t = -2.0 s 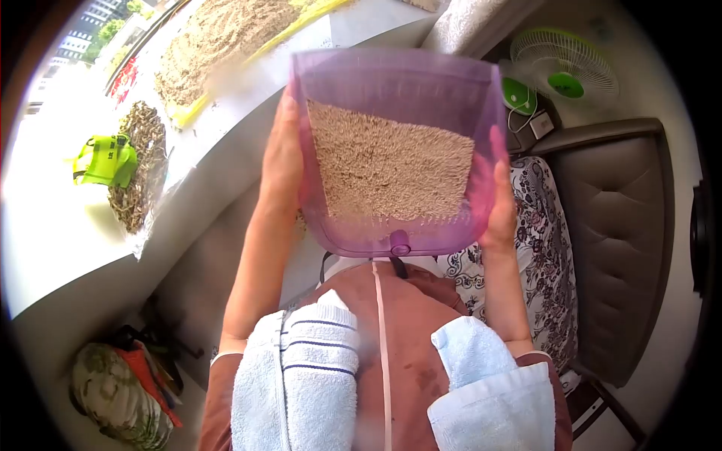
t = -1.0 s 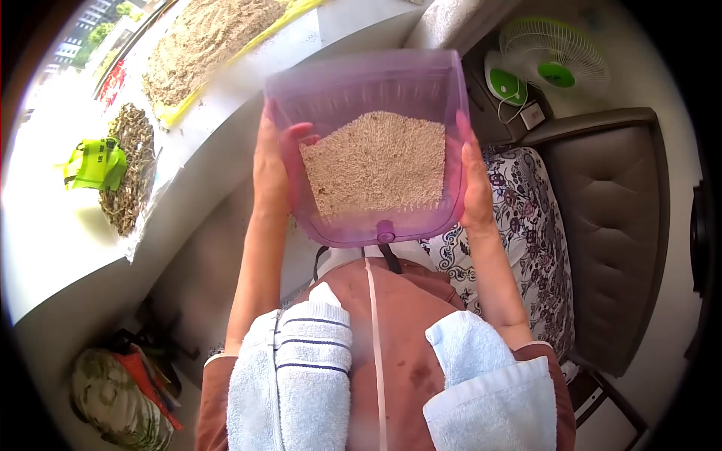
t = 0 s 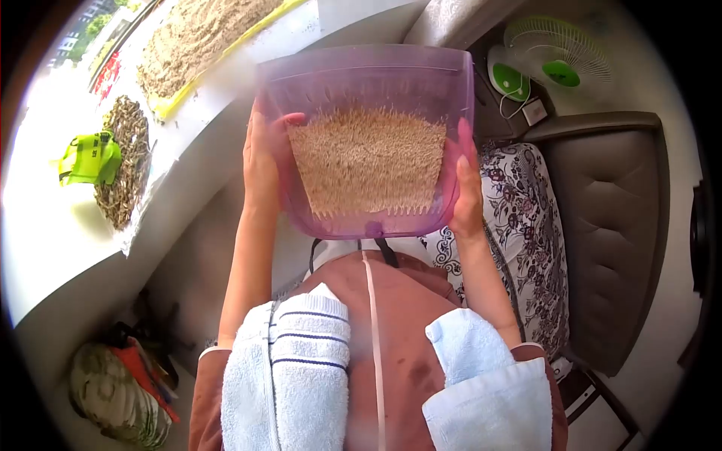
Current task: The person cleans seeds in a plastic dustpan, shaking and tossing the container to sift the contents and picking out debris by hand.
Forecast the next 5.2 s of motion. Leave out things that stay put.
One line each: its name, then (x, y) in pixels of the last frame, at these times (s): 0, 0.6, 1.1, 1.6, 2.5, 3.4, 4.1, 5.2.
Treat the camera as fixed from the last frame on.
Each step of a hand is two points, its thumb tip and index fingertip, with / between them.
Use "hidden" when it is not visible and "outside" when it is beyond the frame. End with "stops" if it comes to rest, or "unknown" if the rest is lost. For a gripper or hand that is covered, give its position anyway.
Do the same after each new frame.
purple plastic dustpan with seeds: (368, 144) (354, 163) (326, 163) (264, 162) (178, 93) (154, 81) (177, 51) (171, 46)
left hand: (261, 111)/(270, 93) (271, 144)/(270, 130) (245, 163)/(249, 150) (193, 181)/(199, 165) (136, 125)/(145, 117) (123, 103)/(132, 96) (138, 75)/(143, 74) (137, 72)/(143, 71)
right hand: (460, 158)/(458, 122) (421, 156)/(413, 123) (389, 158)/(384, 121) (317, 149)/(315, 105) (200, 65)/(208, 45) (171, 58)/(184, 40) (205, 20)/(211, 20) (196, 21)/(203, 19)

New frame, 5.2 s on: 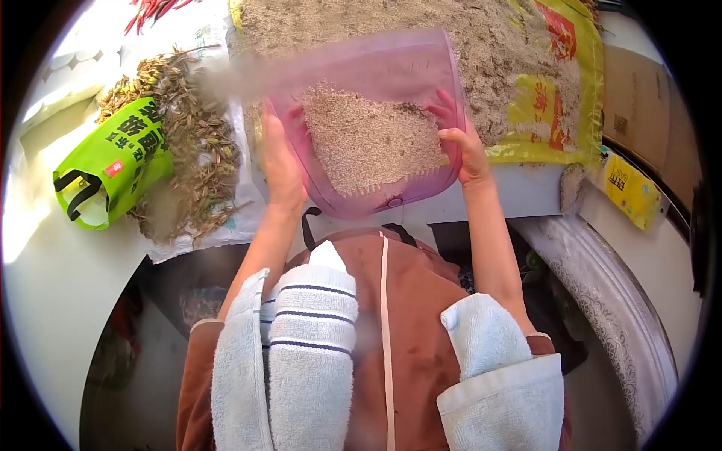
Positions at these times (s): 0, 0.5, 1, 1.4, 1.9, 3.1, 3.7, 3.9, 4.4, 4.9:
purple plastic dustpan with seeds: (367, 124) (373, 123) (383, 125) (371, 124) (372, 124) (317, 138) (324, 137) stops
left hand: (269, 118)/(273, 94) (274, 114)/(284, 92) (277, 118)/(289, 95) (275, 121)/(281, 96) (272, 117)/(283, 95) (380, 120)/(372, 102) (355, 78)/(349, 68) (360, 114)/(355, 100) (365, 121)/(361, 111) (357, 115)/(354, 107)
right hand: (437, 134)/(432, 94) (446, 138)/(442, 94) (457, 139)/(451, 95) (447, 131)/(436, 93) (449, 133)/(439, 95) (385, 147)/(382, 91) (390, 147)/(386, 88) (390, 147)/(389, 90) (389, 149)/(388, 95) (388, 149)/(385, 95)

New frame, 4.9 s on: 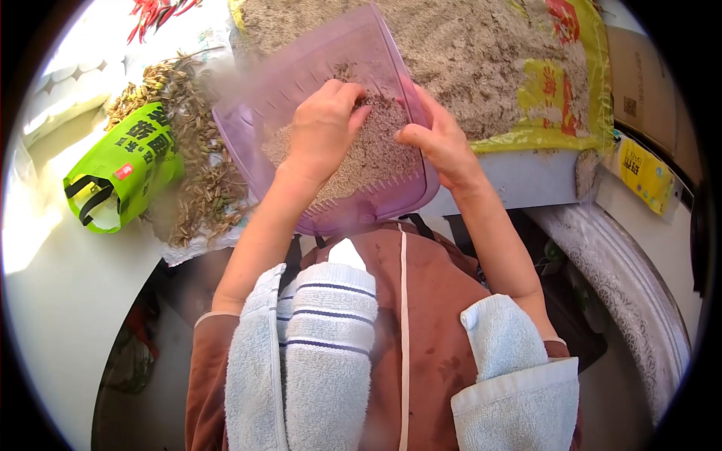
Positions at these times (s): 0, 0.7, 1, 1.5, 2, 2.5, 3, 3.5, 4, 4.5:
purple plastic dustpan with seeds: (334, 126) (336, 125) (337, 127) (335, 125) (358, 156) (408, 219) (436, 243) (450, 256) (412, 259) (391, 270)
left hand: (365, 104)/(362, 96) (356, 97)/(355, 91) (327, 86)/(330, 78) (342, 133)/(341, 123) (341, 107)/(340, 96) (395, 150)/(404, 145) (458, 193)/(460, 188) (468, 210)/(474, 207) (390, 215)/(399, 204) (353, 234)/(363, 225)
right hand: (398, 136)/(392, 82) (400, 131)/(392, 80) (402, 131)/(397, 81) (406, 131)/(401, 82) (434, 153)/(418, 101) (472, 206)/(446, 157) (487, 229)/(464, 189) (501, 250)/(482, 202) (474, 262)/(462, 210) (452, 277)/(444, 234)

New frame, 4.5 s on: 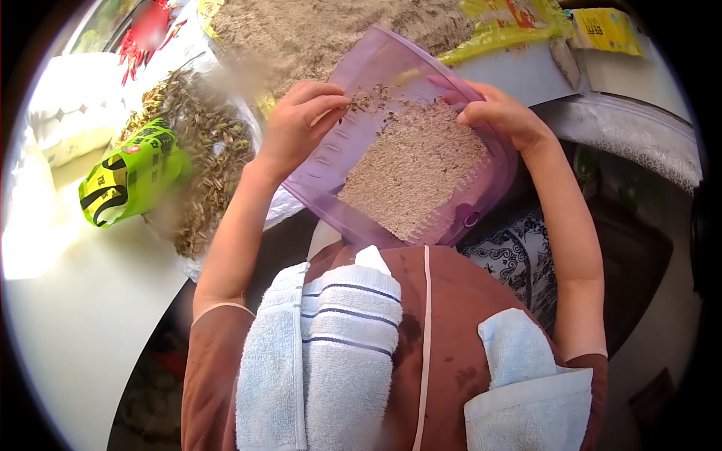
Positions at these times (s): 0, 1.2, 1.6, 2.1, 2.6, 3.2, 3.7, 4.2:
purple plastic dustpan with seeds: (400, 147) (473, 236) (493, 266) (498, 278) (499, 278) (502, 280) stops
left hand: (342, 111)/(346, 94) (463, 182)/(459, 157) (490, 230)/(494, 199) (509, 238)/(510, 223) (506, 239)/(507, 227) (521, 239)/(514, 233) (519, 240)/(512, 230) (510, 257)/(516, 229)
right hand: (462, 116)/(435, 92) (524, 243)/(513, 206) (531, 278)/(526, 246) (532, 295)/(532, 265) (532, 298)/(532, 266) (533, 302)/(535, 270) stops

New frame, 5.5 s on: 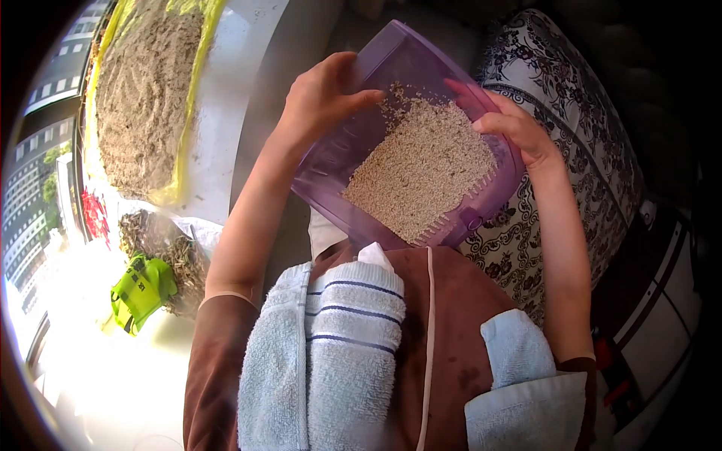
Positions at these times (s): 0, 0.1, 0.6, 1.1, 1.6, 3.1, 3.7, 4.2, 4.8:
left hand: (374, 95)/(350, 56) (381, 95)/(356, 52) (393, 88)/(367, 45) (391, 83)/(367, 45) (390, 95)/(364, 45) (361, 84)/(367, 49) (344, 48)/(353, 46) (359, 65)/(352, 56) (341, 56)/(337, 45)

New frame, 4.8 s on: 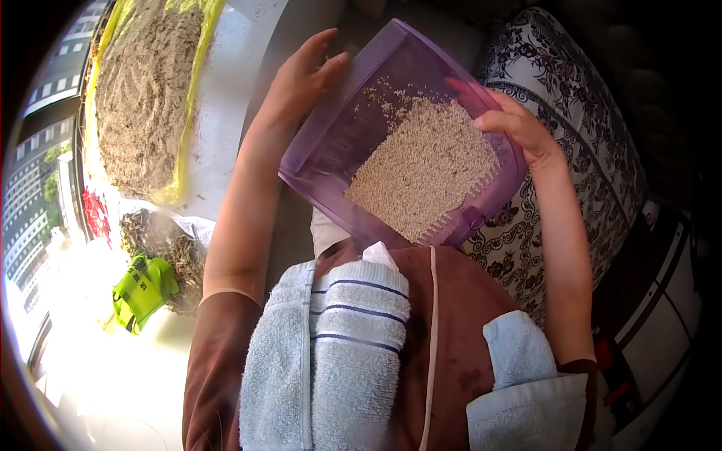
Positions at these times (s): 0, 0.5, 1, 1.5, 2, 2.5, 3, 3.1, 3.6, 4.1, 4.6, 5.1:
purple plastic dustpan with seeds: (405, 141) (406, 143) (410, 146) (417, 147) (420, 147) (424, 147) (421, 146) (422, 145) (421, 143) (420, 144) (424, 146) (432, 138)
left hand: (343, 54)/(338, 43) (360, 87)/(351, 60) (343, 70)/(342, 53) (370, 109)/(375, 99) (376, 65)/(388, 47) (414, 103)/(422, 98) (416, 94)/(416, 87) (420, 100)/(417, 93) (416, 83)/(419, 77) (391, 55)/(396, 44) (414, 105)/(418, 101) (267, 82)/(263, 70)
right hand: (478, 123)/(448, 88) (478, 124)/(447, 90) (481, 128)/(453, 93) (482, 128)/(453, 94) (483, 127)/(454, 96) (486, 129)/(456, 97) (483, 127)/(452, 92) (483, 126)/(451, 91) (480, 126)/(452, 93) (482, 126)/(455, 96) (485, 131)/(455, 95) (509, 132)/(481, 93)

